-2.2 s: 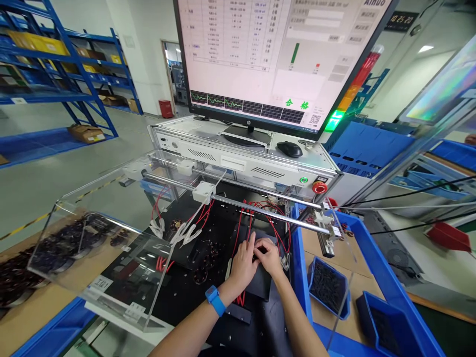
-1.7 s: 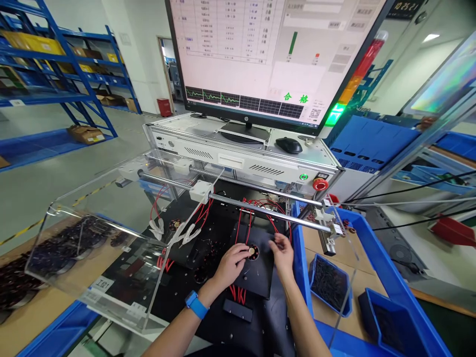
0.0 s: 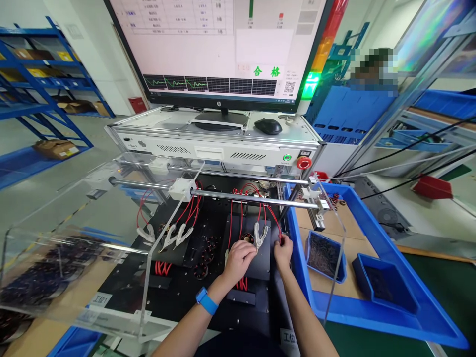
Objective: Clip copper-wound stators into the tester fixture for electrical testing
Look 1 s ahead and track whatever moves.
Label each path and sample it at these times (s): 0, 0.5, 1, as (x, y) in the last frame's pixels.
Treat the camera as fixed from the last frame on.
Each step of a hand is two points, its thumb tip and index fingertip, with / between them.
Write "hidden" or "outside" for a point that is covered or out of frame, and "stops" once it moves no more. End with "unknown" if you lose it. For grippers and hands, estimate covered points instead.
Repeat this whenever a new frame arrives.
white test clip on red leads: (282, 241) (268, 243) (272, 243)
left hand: (256, 252)/(259, 253) (257, 252)/(259, 253) (236, 259)/(242, 254)
right hand: (277, 240)/(279, 235) (273, 219)/(272, 221) (278, 224)/(281, 222)

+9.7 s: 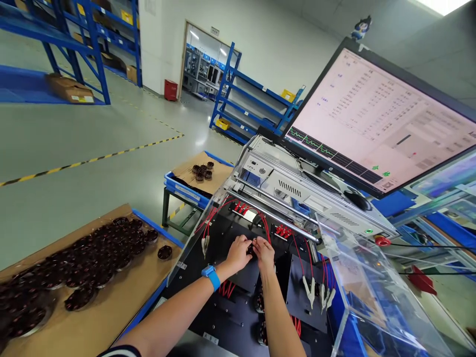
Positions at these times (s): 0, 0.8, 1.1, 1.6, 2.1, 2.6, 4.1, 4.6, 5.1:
left hand: (250, 256)/(252, 245) (250, 256)/(254, 245) (250, 256)/(254, 245) (250, 256)/(254, 243) (248, 255)/(251, 232) (247, 254)/(250, 229) (245, 246)/(251, 244) stops
right hand: (257, 238)/(258, 239) (253, 237)/(255, 241) (255, 237)/(256, 242) (258, 241)/(254, 237) (254, 240)/(249, 239) (251, 244)/(249, 250) (251, 246)/(249, 247) stops

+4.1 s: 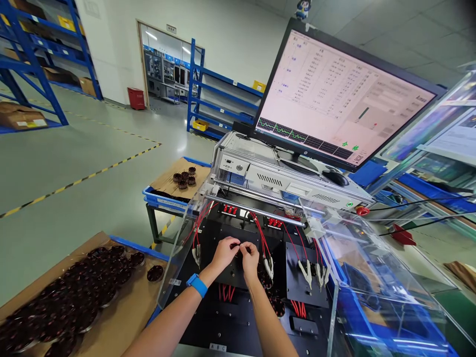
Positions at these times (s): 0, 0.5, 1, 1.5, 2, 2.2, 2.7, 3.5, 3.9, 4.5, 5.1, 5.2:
white test clip on red leads: (196, 256) (196, 256) (196, 256) (196, 256) (196, 256) (196, 256) (196, 256) (196, 256) (196, 256) (198, 251) (223, 252) (225, 252)
white test clip on red leads: (268, 268) (268, 268) (268, 268) (268, 268) (266, 254) (264, 255) (257, 256) (268, 254) (268, 254) (268, 254) (268, 254) (264, 261)
white test clip on red leads: (271, 268) (271, 268) (271, 268) hidden hidden hidden hidden (252, 260) (249, 258) (253, 261) stops
left hand: (237, 247)/(242, 244) (237, 245)/(242, 243) (238, 244)/(240, 243) (234, 245)/(238, 242) (240, 261)/(244, 263) (246, 261)/(248, 264) (246, 260)/(249, 263) (242, 258)/(245, 260) (243, 258)/(246, 259) (204, 256)/(198, 251) (227, 248)/(217, 247) (227, 248)/(218, 248)
right hand: (243, 245)/(242, 247) (242, 244)/(242, 245) (242, 245)/(242, 243) (253, 245)/(254, 240) (263, 253)/(267, 243) unknown

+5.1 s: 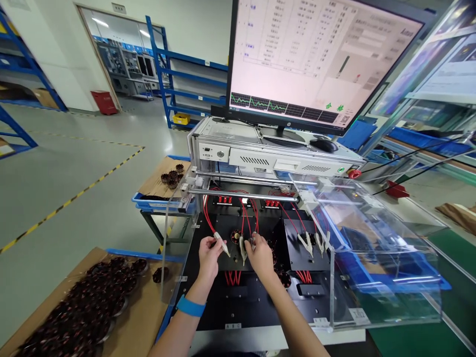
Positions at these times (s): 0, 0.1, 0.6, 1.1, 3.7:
white test clip on red leads: (242, 250) (243, 250) (245, 255) (247, 246) (236, 233)
white test clip on red leads: (254, 241) (253, 241) (252, 244) (252, 246) (241, 235)
left hand: (223, 239)/(214, 240) (223, 239)/(215, 240) (221, 240)/(214, 239) (241, 252)/(245, 255) (323, 229)/(298, 223)
right hand: (248, 241)/(251, 236) (244, 240)/(251, 235) (240, 239)/(249, 234) (252, 230)/(254, 232) (319, 227)/(323, 218)

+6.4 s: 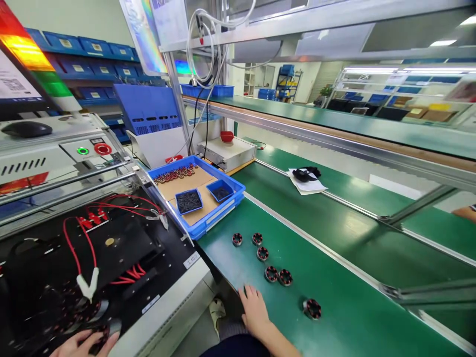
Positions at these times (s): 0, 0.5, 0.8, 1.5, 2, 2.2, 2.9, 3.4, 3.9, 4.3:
copper-wound stator: hidden (126, 356) (99, 315) (103, 246) (92, 247) (95, 245) (106, 240) (113, 237) stops
right hand: (246, 313)/(240, 288) (270, 329)/(257, 297) unknown

